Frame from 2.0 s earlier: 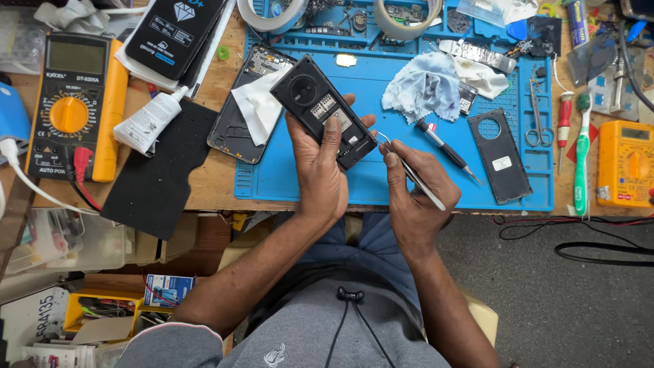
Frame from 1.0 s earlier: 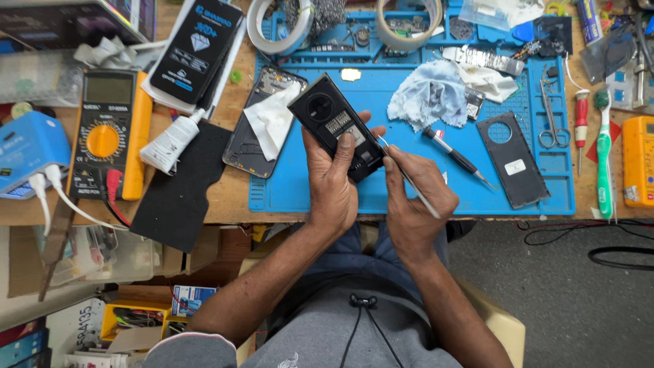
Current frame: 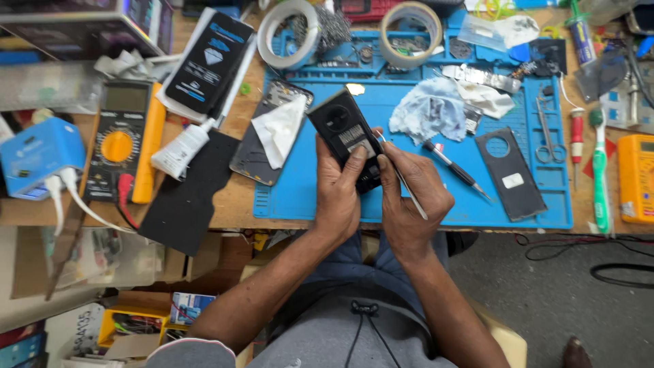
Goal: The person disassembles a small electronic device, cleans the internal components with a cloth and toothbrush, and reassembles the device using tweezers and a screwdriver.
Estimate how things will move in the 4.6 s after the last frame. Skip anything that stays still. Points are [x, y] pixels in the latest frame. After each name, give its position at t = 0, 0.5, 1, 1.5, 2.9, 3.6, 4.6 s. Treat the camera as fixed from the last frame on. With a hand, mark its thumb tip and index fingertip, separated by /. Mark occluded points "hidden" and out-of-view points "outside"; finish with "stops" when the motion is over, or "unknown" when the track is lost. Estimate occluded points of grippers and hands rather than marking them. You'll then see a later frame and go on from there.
curved metal tweezers: [404, 180] [429, 163] [426, 205] [398, 188] [395, 170] [369, 220] [368, 199]
left hand: [364, 149]/[348, 119] [366, 149]/[356, 120] [317, 135]/[356, 121] [314, 138]/[351, 122] [319, 141]/[357, 122] [319, 139]/[349, 117] [319, 134]/[369, 131]
right hand: [383, 159]/[391, 142] [403, 149]/[405, 134] [423, 207]/[402, 166] [382, 186]/[379, 180] [381, 166]/[379, 161] [351, 200]/[354, 196] [382, 199]/[367, 178]

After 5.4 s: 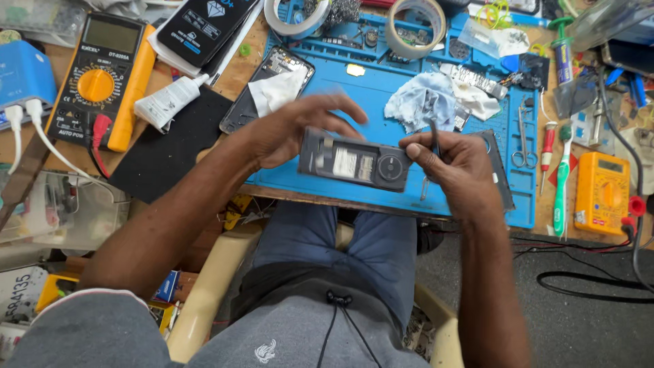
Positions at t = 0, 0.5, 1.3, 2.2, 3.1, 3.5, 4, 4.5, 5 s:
phone body with blue circuit board: [355, 160] [331, 127] [334, 128] [333, 129] [332, 130] [329, 122] [354, 138] [356, 132] [355, 138]
black plastic inner phone frame: [355, 160] [331, 127] [334, 128] [333, 129] [332, 130] [329, 122] [355, 139] [372, 146] [462, 154]
curved metal tweezers: [434, 141] [455, 159] [409, 154] [396, 168] [377, 183] [402, 171] [392, 172] stops
left hand: [335, 109]/[360, 126] [330, 116]/[333, 105] [333, 116]/[339, 106] [330, 116]/[335, 103] [332, 118]/[336, 105] [292, 104]/[334, 92] [324, 107]/[372, 112] [328, 108]/[374, 119] [347, 112]/[371, 106]
right hand: [407, 151]/[403, 142] [500, 145]/[456, 152] [390, 150]/[393, 145] [376, 155]/[382, 148] [368, 163]/[371, 152] [398, 147]/[397, 133] [365, 108]/[360, 77] [392, 104]/[401, 85] [444, 125]/[445, 90]

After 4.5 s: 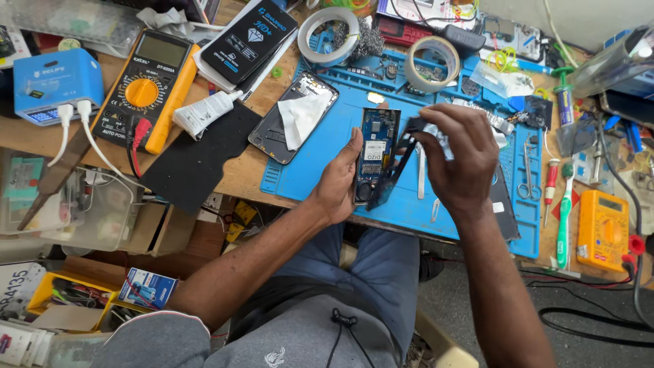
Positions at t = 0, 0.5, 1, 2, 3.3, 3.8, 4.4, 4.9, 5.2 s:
phone body with blue circuit board: [376, 153] [376, 158] [374, 163] [370, 167] [383, 180] [388, 182] [375, 186] [372, 185] [365, 186]
black plastic inner phone frame: [394, 166] [475, 179] [472, 190] [390, 172] [382, 180] [386, 183] [377, 186] [373, 185] [394, 188]
left hand: [353, 129]/[393, 143] [372, 134]/[392, 131] [381, 140]/[390, 140] [357, 132]/[389, 127] [394, 143]/[392, 152] [397, 137]/[416, 142] [362, 139]/[396, 136] [358, 133]/[400, 135] [357, 136]/[397, 131]
right hand: [415, 130]/[426, 113] [461, 152]/[461, 122] [474, 162]/[468, 138] [397, 140]/[402, 120] [409, 157]/[411, 144] [420, 154]/[425, 133] [394, 159]/[400, 142] [393, 162]/[397, 146] [416, 154]/[414, 140]

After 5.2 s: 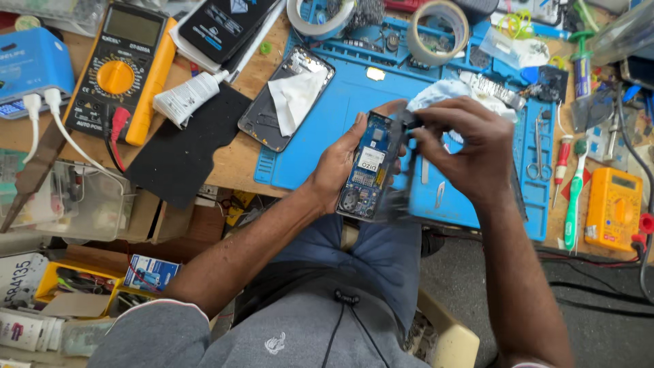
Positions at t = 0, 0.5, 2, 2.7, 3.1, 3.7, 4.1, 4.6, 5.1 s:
phone body with blue circuit board: [368, 167] [366, 166] [371, 170] [418, 165] [373, 107] [361, 102] [364, 105] stops
black plastic inner phone frame: [399, 168] [508, 164] [489, 158] [473, 144] stops
curved metal tweezers: [425, 169] [425, 169] [425, 169] [425, 169] [417, 166] [405, 161] [396, 159] stops
left hand: [359, 111]/[403, 105] [379, 128]/[388, 120] [344, 116]/[379, 106] [387, 168]/[400, 159] [359, 123]/[371, 96] [342, 118]/[353, 90] stops
right hand: [423, 131]/[422, 116] [461, 146]/[454, 125] [515, 137]/[521, 122] [440, 128]/[453, 113] [427, 141]/[432, 129] [410, 159]/[404, 142] [384, 160]/[379, 151] stops

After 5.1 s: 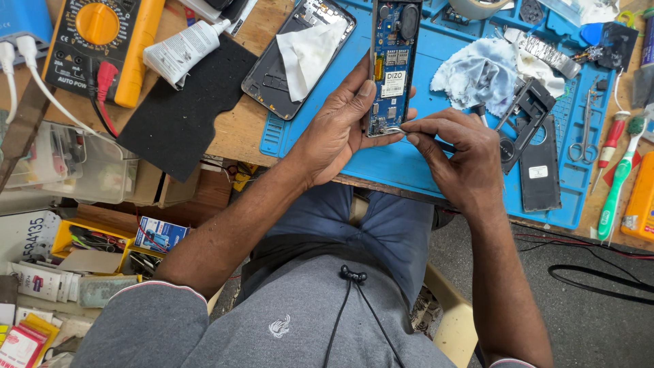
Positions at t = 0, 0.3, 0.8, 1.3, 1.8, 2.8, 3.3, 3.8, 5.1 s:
phone body with blue circuit board: [392, 67] [392, 69] [391, 70] [392, 71] [391, 71] [381, 72] [378, 96] [383, 106] [386, 135]
curved metal tweezers: [430, 139] [430, 140] [403, 134] [399, 137] [398, 136] [453, 148] [453, 134] [445, 138] [451, 145]
left hand: [367, 86]/[380, 50] [368, 86]/[381, 49] [364, 85]/[380, 50] [365, 87]/[378, 50] [364, 87]/[378, 50] [377, 105]/[381, 56] [393, 148]/[396, 113] [397, 156]/[402, 108] [408, 175]/[406, 101]
right hand: [411, 136]/[407, 126] [407, 137]/[405, 128] [404, 139]/[403, 132] [403, 143]/[399, 133] [404, 141]/[401, 131] [425, 127]/[423, 124] [415, 128]/[409, 136] [414, 130]/[407, 140] [409, 146]/[406, 149]

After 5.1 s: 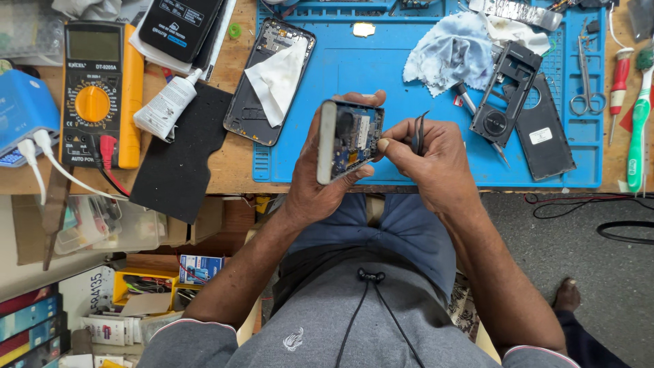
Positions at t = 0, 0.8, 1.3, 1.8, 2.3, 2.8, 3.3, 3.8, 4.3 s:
phone body with blue circuit board: [350, 140] [346, 134] [327, 99] [312, 105] [334, 102] [324, 105] [335, 100] stops
black plastic inner phone frame: [506, 93] [506, 93] [506, 93] [501, 91] [581, 90] [555, 94] stops
curved metal tweezers: [419, 134] [420, 132] [412, 112] [428, 122] [428, 122] [405, 117] [383, 120] [377, 116] [372, 118]
black and silver precision screwdriver: [477, 118] [477, 118] [477, 118] [459, 109] [499, 99] stops
left hand: [376, 175]/[348, 109] [363, 173]/[356, 132] [359, 144]/[336, 86] [343, 138]/[316, 77] [353, 134]/[334, 73] [349, 142]/[323, 76] [358, 144]/[334, 70] [359, 144]/[337, 68] [362, 145]/[342, 72]
right hand: [382, 144]/[381, 146] [385, 142]/[384, 148] [421, 136]/[415, 98] [462, 129]/[513, 74] [571, 120]/[582, 95] [418, 128]/[410, 103] [386, 123]/[384, 112] [385, 124]/[374, 107] [384, 130]/[369, 109]

